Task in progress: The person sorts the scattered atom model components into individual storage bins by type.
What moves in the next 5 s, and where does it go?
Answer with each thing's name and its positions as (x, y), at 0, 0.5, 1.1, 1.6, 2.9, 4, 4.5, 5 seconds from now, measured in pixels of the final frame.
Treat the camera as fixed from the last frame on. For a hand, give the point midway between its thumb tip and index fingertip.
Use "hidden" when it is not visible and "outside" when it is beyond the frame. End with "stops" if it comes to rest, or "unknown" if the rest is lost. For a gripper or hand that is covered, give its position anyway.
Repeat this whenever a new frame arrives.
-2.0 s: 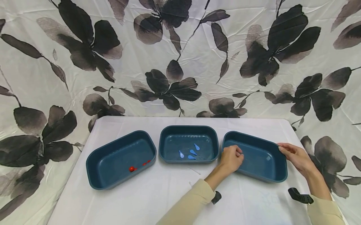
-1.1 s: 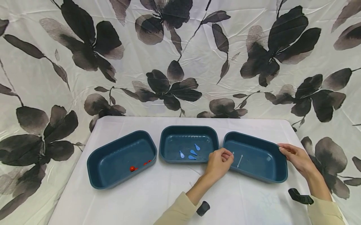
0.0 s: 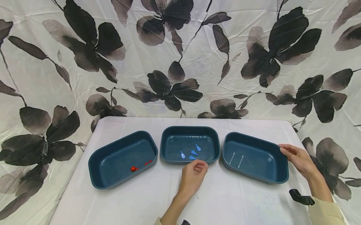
thin white bond stick: (197, 196) (197, 196) (197, 196) (194, 195) hidden (210, 172) (217, 165) (225, 162)
left hand: (202, 164) (190, 170) (187, 181) (187, 183) (196, 176) (207, 162) (214, 156) (222, 151)

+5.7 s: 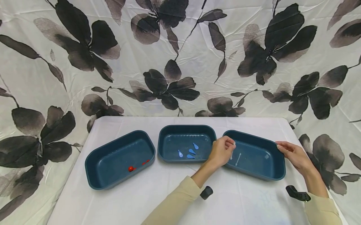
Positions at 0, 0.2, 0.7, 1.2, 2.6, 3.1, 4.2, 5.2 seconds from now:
thin white bond stick: (232, 154) (234, 154) (240, 157) (245, 159) (250, 164) (255, 167) stops
left hand: (229, 144) (232, 144) (237, 147) (241, 151) (240, 154) (241, 153) (229, 153) (203, 160)

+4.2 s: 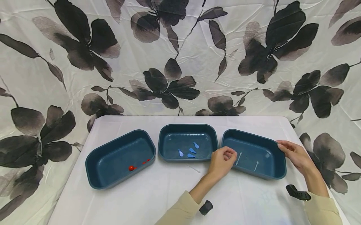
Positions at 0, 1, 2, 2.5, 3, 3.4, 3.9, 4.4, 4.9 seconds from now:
thin white bond stick: (194, 169) (194, 169) (194, 169) (192, 172) (190, 171) (193, 171) (200, 168) (207, 166) (214, 163)
left hand: (230, 153) (203, 159) (189, 166) (187, 169) (185, 172) (189, 173) (194, 171) (201, 170) (209, 165)

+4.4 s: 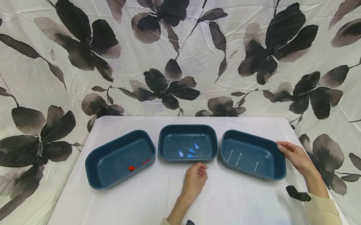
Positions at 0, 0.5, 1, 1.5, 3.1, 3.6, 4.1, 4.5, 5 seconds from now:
thin white bond stick: (207, 167) (214, 164) (222, 158) (229, 154) (246, 153) (246, 156) (247, 159) (247, 159) (245, 162)
left hand: (201, 170) (209, 166) (216, 160) (223, 155) (239, 154) unknown

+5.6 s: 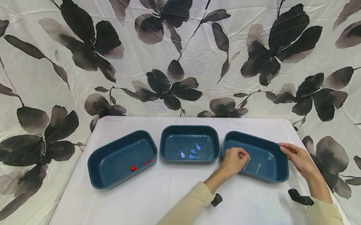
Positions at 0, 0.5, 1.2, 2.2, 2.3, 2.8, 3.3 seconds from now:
left hand: (242, 156) (235, 154) (215, 150) (183, 148) (180, 148) (164, 148) unknown
right hand: (272, 144) (272, 142) (269, 142) (254, 140) (253, 141) (250, 144) unknown

